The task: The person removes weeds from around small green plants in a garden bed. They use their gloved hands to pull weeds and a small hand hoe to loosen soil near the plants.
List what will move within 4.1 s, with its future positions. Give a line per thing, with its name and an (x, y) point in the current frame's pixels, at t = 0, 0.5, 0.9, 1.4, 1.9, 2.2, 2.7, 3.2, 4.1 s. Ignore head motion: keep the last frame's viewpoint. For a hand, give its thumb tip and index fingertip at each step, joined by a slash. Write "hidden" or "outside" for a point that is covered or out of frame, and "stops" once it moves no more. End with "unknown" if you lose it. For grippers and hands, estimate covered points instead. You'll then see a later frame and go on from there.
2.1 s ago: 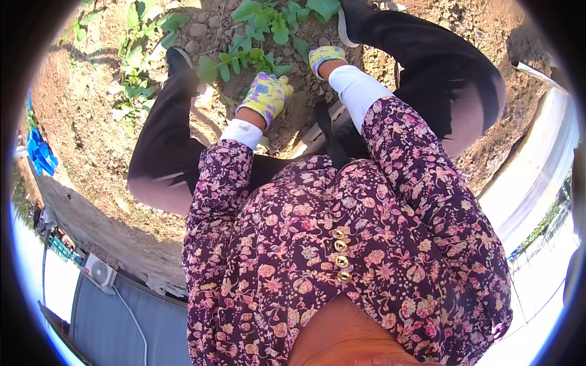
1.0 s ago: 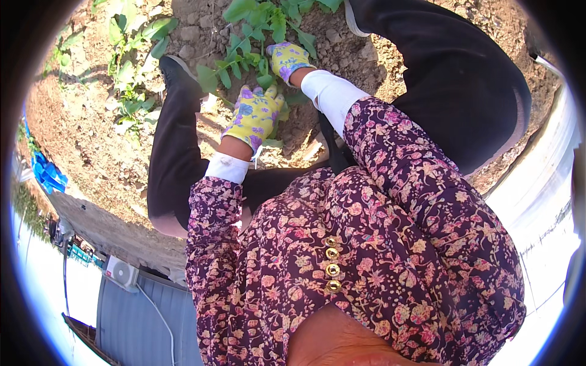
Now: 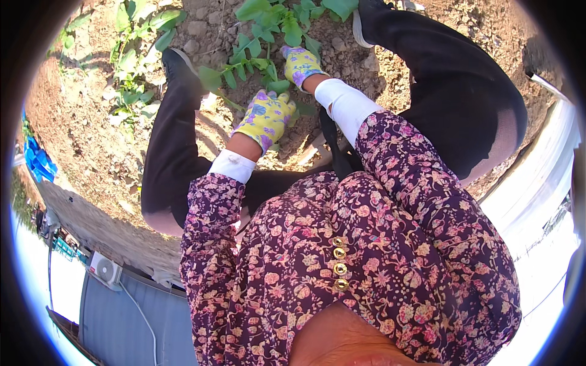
left hand: (278, 116)/(289, 104) (277, 115)/(290, 95) (109, 136)/(105, 124) (181, 172)/(177, 170) (160, 121)/(152, 119) (144, 130)/(139, 130) (139, 144)/(136, 141) (135, 151)/(134, 149) (150, 140)/(150, 137)
right hand: (289, 63)/(284, 54) (276, 54)/(275, 47) (225, 28)/(222, 11) (206, 65)/(203, 52) (224, 55)/(225, 48) (244, 55)/(244, 51) (249, 52)/(253, 49) stops

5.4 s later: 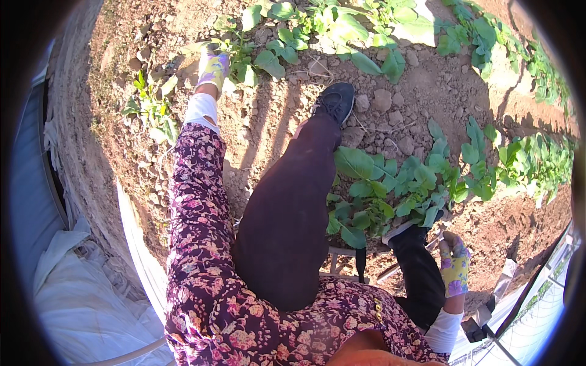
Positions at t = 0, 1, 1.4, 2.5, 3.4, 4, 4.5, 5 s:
left hand: (227, 54)/(221, 47) (227, 62)/(217, 52) (226, 57)/(224, 50) (243, 55)/(246, 48) (234, 98)/(219, 74) (223, 90)/(216, 80) (234, 50)/(231, 45) (246, 44)/(243, 36)
right hand: (444, 242)/(446, 234) (436, 242)/(439, 234) (436, 241)/(439, 233) (436, 241)/(437, 234) (431, 249)/(434, 242) (434, 247)/(437, 239) (433, 243)/(435, 236) (431, 243)/(434, 235)

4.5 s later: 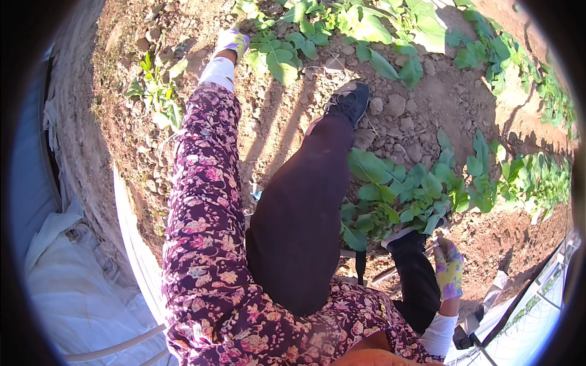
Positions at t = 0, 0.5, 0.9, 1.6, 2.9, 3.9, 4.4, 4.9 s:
left hand: (246, 37)/(243, 32) (261, 32)/(258, 23) (266, 51)/(263, 41) (219, 100)/(194, 93) (161, 110)/(157, 109) (166, 117)/(164, 118) (199, 108)/(192, 98) (249, 50)/(249, 41)

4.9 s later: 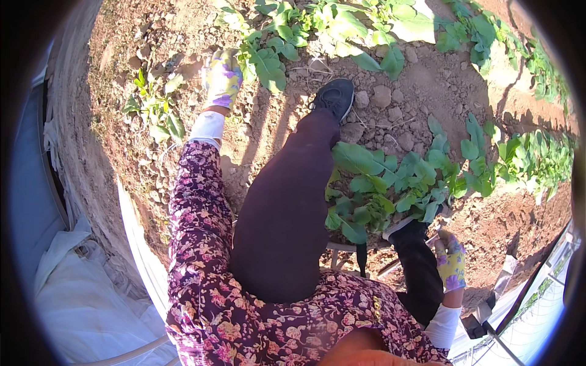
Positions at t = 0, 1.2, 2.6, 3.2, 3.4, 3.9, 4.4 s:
left hand: (229, 63)/(228, 55) (323, 74)/(318, 57) (346, 102)/(342, 84) (524, 202)/(539, 184) (496, 234)/(513, 225) (478, 238)/(485, 233) (466, 202)/(477, 194)
right hand: (437, 242)/(440, 232) (447, 248)/(450, 237) (483, 282)/(485, 269) (493, 291)/(497, 284) (462, 279)/(461, 276) (457, 236)/(457, 232) (477, 192)/(482, 185)

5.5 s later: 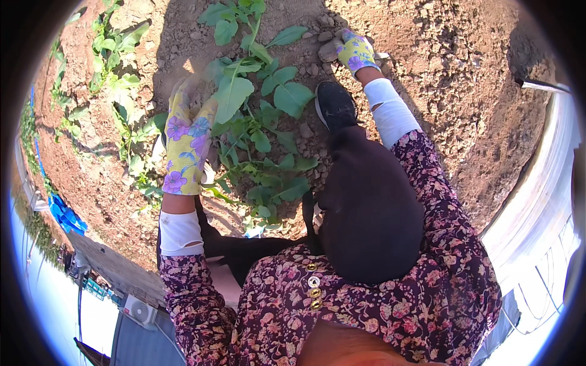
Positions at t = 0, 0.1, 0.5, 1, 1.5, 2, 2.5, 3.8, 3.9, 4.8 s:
left hand: (214, 102)/(198, 76) (212, 103)/(195, 78) (210, 111)/(196, 85) (199, 117)/(189, 91) (234, 143)/(234, 124) (268, 136)/(258, 119) (173, 142)/(171, 136) (242, 81)/(234, 78) (245, 79)/(238, 78) (209, 129)/(204, 119)
right hand: (336, 43)/(340, 35) (338, 43)/(342, 38) (326, 26)/(325, 13) (359, 1)/outside (358, 22)/(368, 17) (270, 128)/(271, 121) (257, 103)/(254, 100) (258, 89)/(246, 77) (260, 88)/(250, 76) (304, 102)/(303, 96)

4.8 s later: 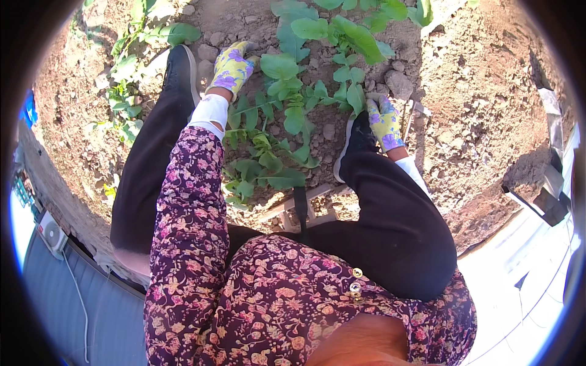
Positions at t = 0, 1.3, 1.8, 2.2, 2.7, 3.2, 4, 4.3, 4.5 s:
left hand: (253, 59)/(253, 47) (235, 43)/(232, 43) (255, 64)/(254, 51) (245, 35)/(247, 22) (254, 22)/(246, 16) (353, 78)/(358, 52) (314, 98)/(330, 79) (305, 105)/(329, 97) (309, 106)/(333, 98)
right hand: (367, 100)/(367, 93) (367, 101)/(367, 97) (368, 103)/(368, 98) (366, 105)/(365, 99) (377, 94)/(374, 90) (350, 65)/(339, 50) (329, 60)/(330, 58) (327, 67)/(328, 62) (326, 75)/(327, 68)

